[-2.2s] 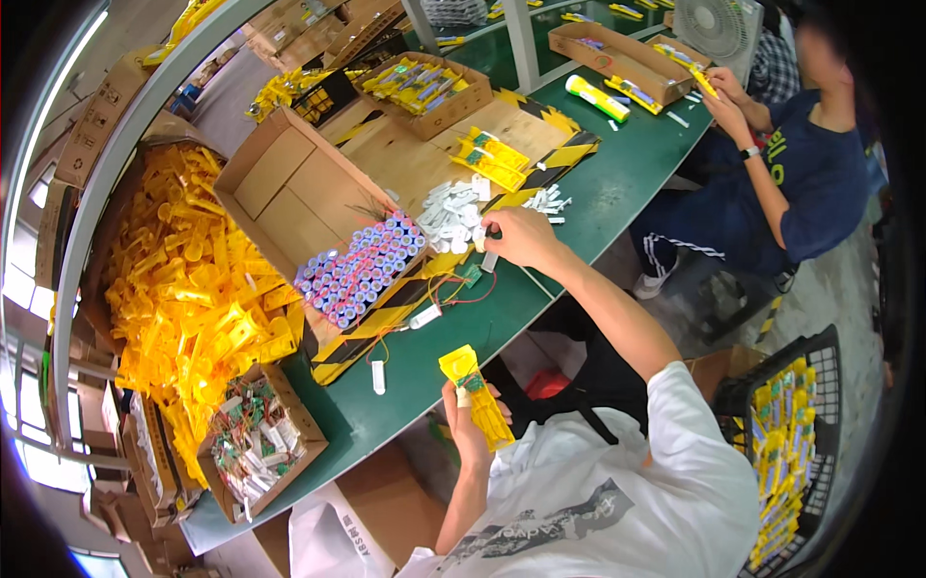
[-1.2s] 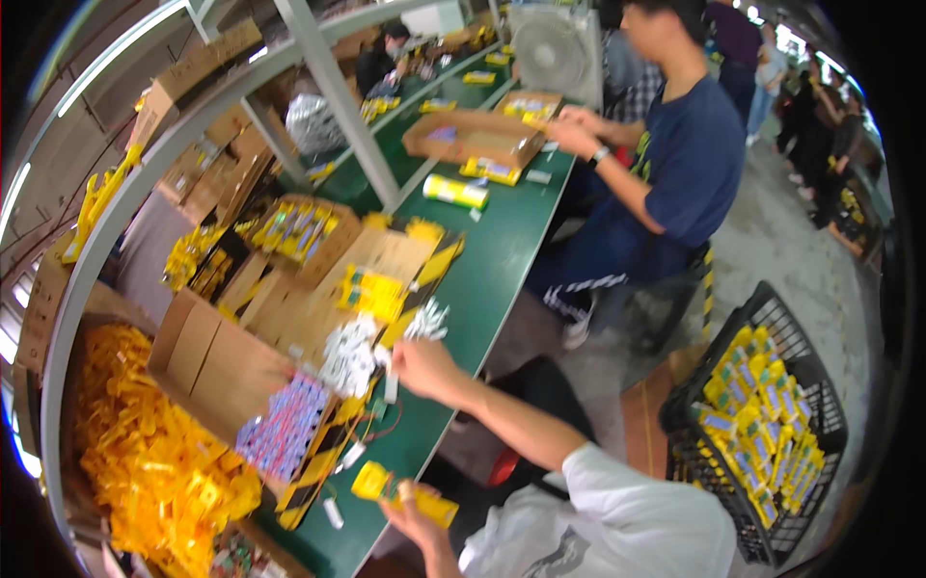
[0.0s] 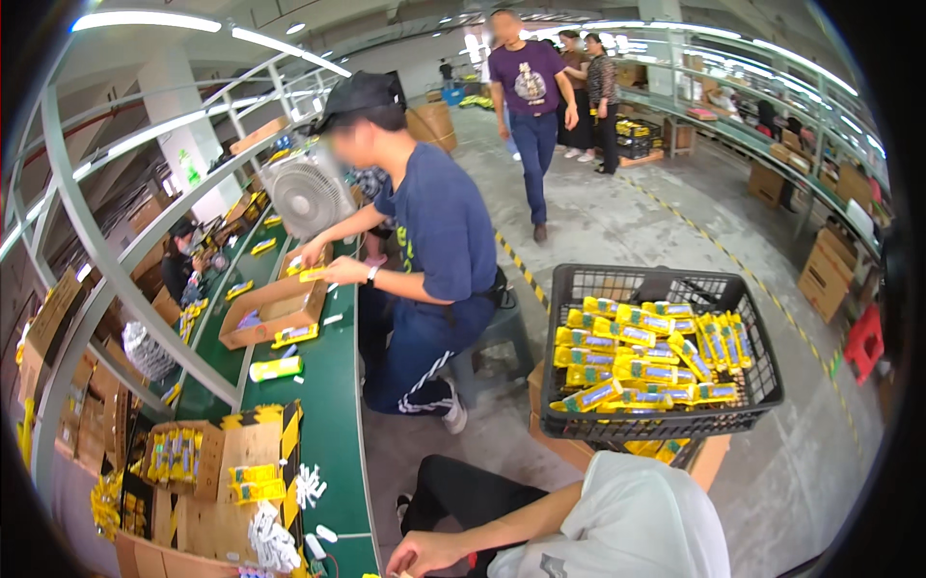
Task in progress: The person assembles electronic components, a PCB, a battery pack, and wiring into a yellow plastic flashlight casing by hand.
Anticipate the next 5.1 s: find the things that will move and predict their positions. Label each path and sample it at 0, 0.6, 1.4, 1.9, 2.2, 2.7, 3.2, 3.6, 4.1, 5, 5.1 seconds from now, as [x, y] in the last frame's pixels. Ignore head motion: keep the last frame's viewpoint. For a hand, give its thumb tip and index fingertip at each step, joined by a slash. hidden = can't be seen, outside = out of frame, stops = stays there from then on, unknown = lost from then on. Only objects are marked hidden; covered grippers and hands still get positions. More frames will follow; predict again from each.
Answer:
yellow flashlight casing: [373, 575] [424, 554] [427, 547] [435, 535] [428, 560] [403, 563] [399, 557] [399, 551] [383, 535] [253, 441] [253, 444]
left hand: outside [403, 545]/[390, 534] [403, 530]/[404, 522] [421, 520]/[407, 509] [416, 543]/[393, 536] [399, 556]/[397, 550] [402, 555]/[399, 551] [402, 547]/[398, 543] [373, 560]/[361, 544] outside outside
right hand: outside/[388, 575] [432, 550]/[407, 537] [434, 540]/[409, 529] [433, 521]/[416, 513] [424, 550]/[408, 543] [416, 552]/[397, 540] [418, 550]/[398, 540] [418, 545]/[398, 536] [407, 545]/[378, 521] [258, 437]/[251, 421] [280, 458]/[272, 447]

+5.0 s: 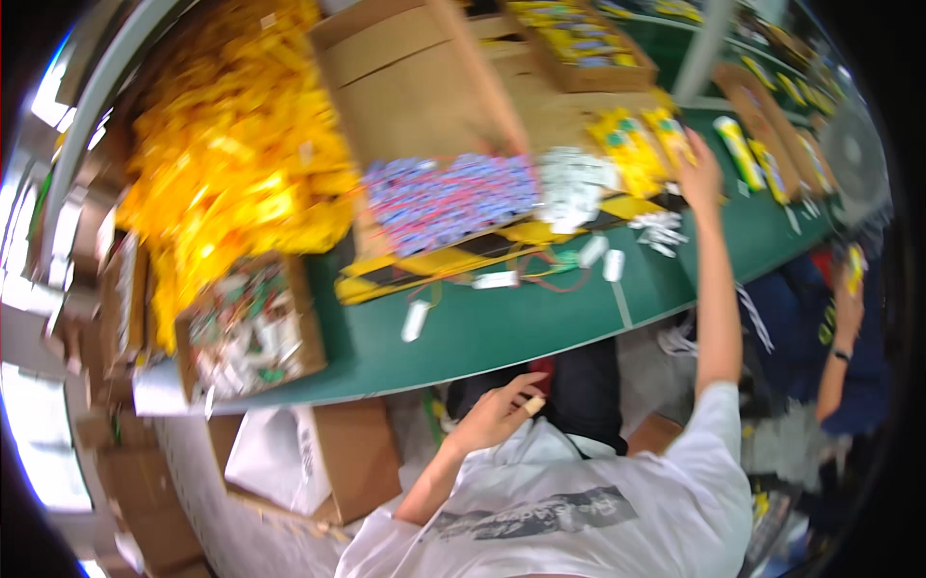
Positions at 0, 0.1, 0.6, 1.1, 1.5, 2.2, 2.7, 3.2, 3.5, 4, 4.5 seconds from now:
yellow flashlight casing: hidden hidden [285, 200] [318, 372] [423, 384] [467, 437] [454, 423] [454, 425] [464, 396] [460, 390] [456, 390]
green circuit board with wired white module: [415, 319] [415, 319] [415, 319] [450, 351] [487, 316] [503, 404] [488, 405] [496, 420] [503, 418] [498, 403] [488, 395]
left hand: [538, 404]/[541, 376] [495, 394]/[501, 364] [319, 233]/[322, 211] [364, 383]/[342, 378] [454, 408]/[438, 397] [472, 432]/[479, 391] [475, 401]/[466, 387] [487, 402]/[472, 393] [504, 418]/[489, 415] [499, 397]/[489, 393] [478, 387]/[477, 384]
right hand: [677, 146]/[686, 133] [675, 187]/[679, 171] [486, 375]/[478, 352] [483, 371]/[452, 345] [484, 335]/[476, 322] [499, 405]/[485, 400] [496, 400]/[482, 385] [503, 426]/[486, 398] [509, 416]/[494, 391] [508, 408]/[495, 380] [495, 405]/[488, 375]

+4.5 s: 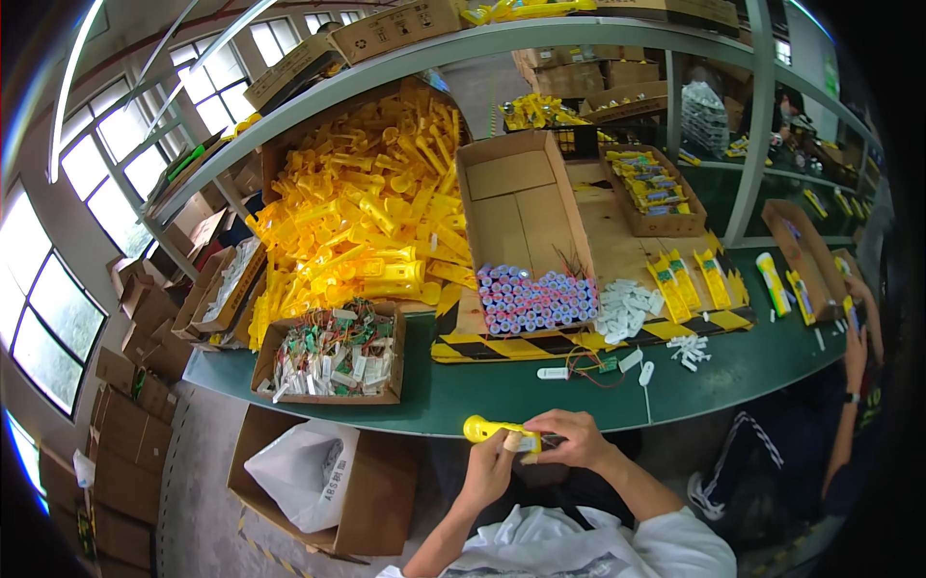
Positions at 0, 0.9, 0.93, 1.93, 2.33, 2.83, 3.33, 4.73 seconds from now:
yellow flashlight casing: [502, 436] [504, 465] [502, 468] [497, 398] [483, 399] [443, 401] [462, 395] [498, 418]
green circuit board with wired white module: [527, 444] [546, 470] [550, 466] [538, 458] [541, 451] [556, 448] [560, 434] [534, 427]
left hand: [520, 438]/[519, 440] [515, 499]/[518, 482] [515, 493]/[517, 475] [524, 421]/[511, 406] [504, 410]/[485, 400] [473, 398]/[442, 390] [477, 403]/[450, 375] [523, 430]/[520, 423]
right hand: [529, 455]/[531, 426] [541, 533]/[527, 529] [542, 522]/[533, 515] [541, 455]/[538, 453] [540, 456]/[545, 454] [549, 466]/[557, 446] [566, 444]/[569, 438] [545, 433]/[537, 418]

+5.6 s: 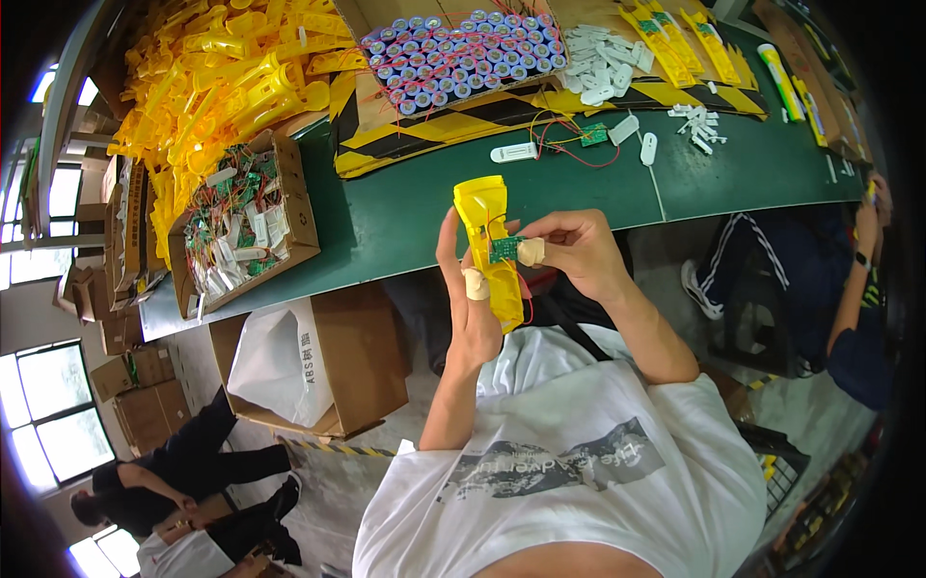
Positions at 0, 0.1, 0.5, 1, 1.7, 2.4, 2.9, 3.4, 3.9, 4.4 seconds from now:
yellow flashlight casing: [491, 251] [493, 252] [498, 255] [505, 256] [522, 256] [526, 260] [543, 257] [538, 259] [538, 262] [558, 258]
green circuit board with wired white module: [505, 250] [508, 245] [507, 238] [508, 241] [526, 241] [526, 244] [545, 236] [539, 242] [540, 251] [559, 239]
left hand: [470, 266]/[448, 211] [467, 265]/[457, 211] [478, 257]/[488, 217] [494, 250]/[500, 225] [503, 254]/[509, 233] [508, 247]/[519, 226] [519, 240]/[537, 223] [517, 244]/[537, 229] [522, 253]/[536, 231] [542, 244]/[528, 197]
right hand: [527, 250]/[518, 234] [526, 246]/[517, 232] [524, 237]/[518, 226] [531, 240]/[519, 214] [540, 253]/[523, 230] [544, 246]/[531, 232] [566, 240]/[556, 225] [562, 245]/[562, 238] [557, 259]/[558, 237] [581, 250]/[579, 238]

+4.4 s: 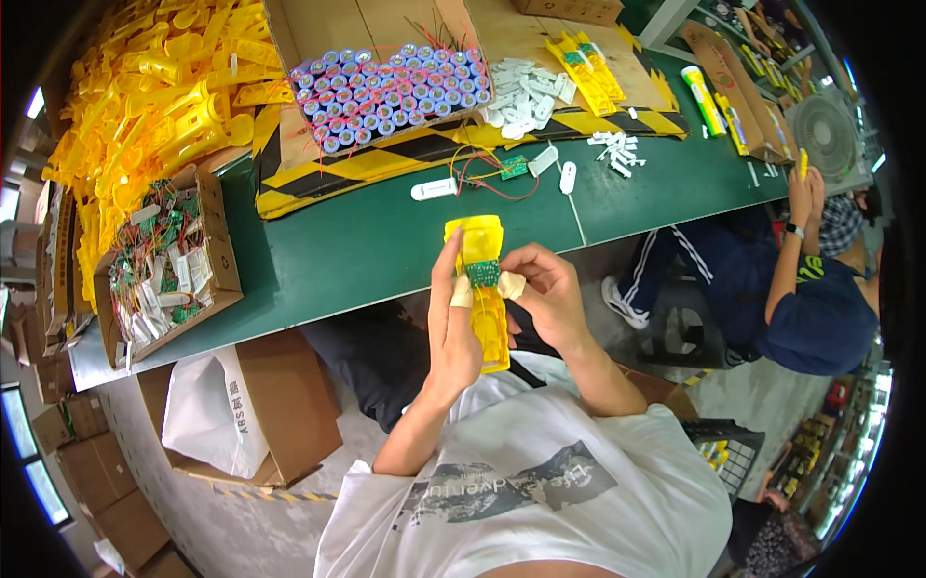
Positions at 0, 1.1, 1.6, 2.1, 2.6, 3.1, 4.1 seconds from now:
yellow flashlight casing: [482, 292] [460, 283] [467, 301] [457, 293] [455, 282] [451, 281] [553, 236]
green circuit board with wired white module: [482, 273] [455, 265] [455, 273] [444, 267] [458, 265] [456, 268] [559, 231]
small white plastic switch piece: [567, 178] [556, 177] [492, 268] [501, 270] [482, 258] [471, 265] hidden
left hand: [466, 279]/[449, 234] [464, 264]/[456, 250] [476, 277]/[458, 255] [479, 269]/[447, 255] [456, 268]/[454, 253] [454, 270]/[450, 263] [534, 247]/[512, 190]
right hand: [504, 282]/[501, 270] [562, 191]/[573, 185] [501, 269]/[482, 267] [498, 286]/[491, 244] [487, 273]/[476, 246] [478, 286]/[466, 249] [549, 279]/[564, 215]

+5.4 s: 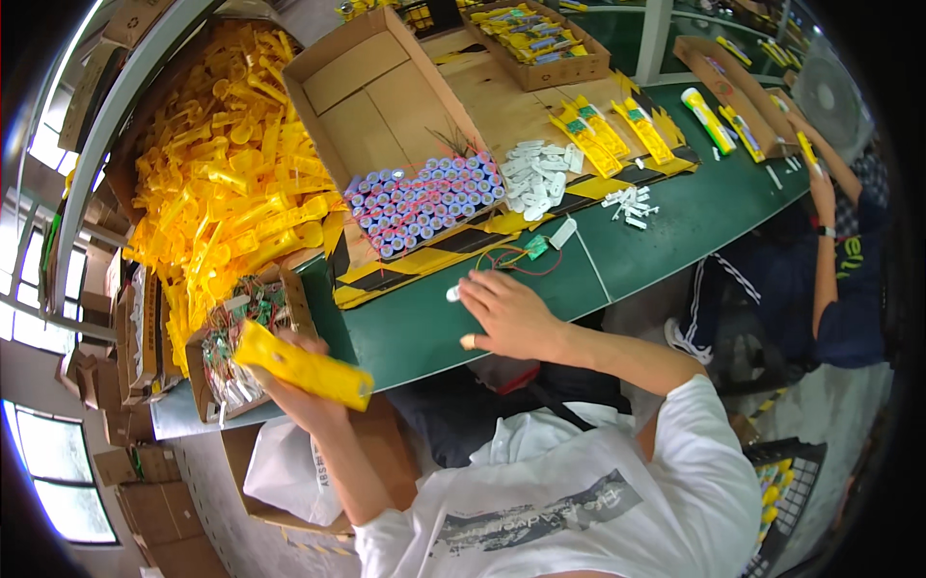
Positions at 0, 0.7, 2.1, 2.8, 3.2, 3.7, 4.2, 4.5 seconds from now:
yellow flashlight casing: [304, 367] [527, 449] [489, 343] [538, 330] [491, 281] [532, 306] [516, 331] [512, 326]
green circuit board with wired white module: [496, 269] [491, 202] [548, 365] [574, 336] [585, 346] [562, 334] [524, 329] [533, 325]
left hand: [249, 363]/[263, 326] [520, 430]/[533, 424] [526, 347]/[521, 331] [567, 334]/[564, 323] [519, 288]/[509, 272] [537, 334]/[504, 276] [537, 337]/[524, 315] [529, 326]/[518, 309]
right hand: [473, 336]/[472, 289] [511, 142]/[509, 121] [559, 368]/[562, 331] [582, 332]/[583, 322] [594, 358]/[593, 346] [575, 325]/[568, 334] [541, 338]/[534, 330] [551, 340]/[546, 329]

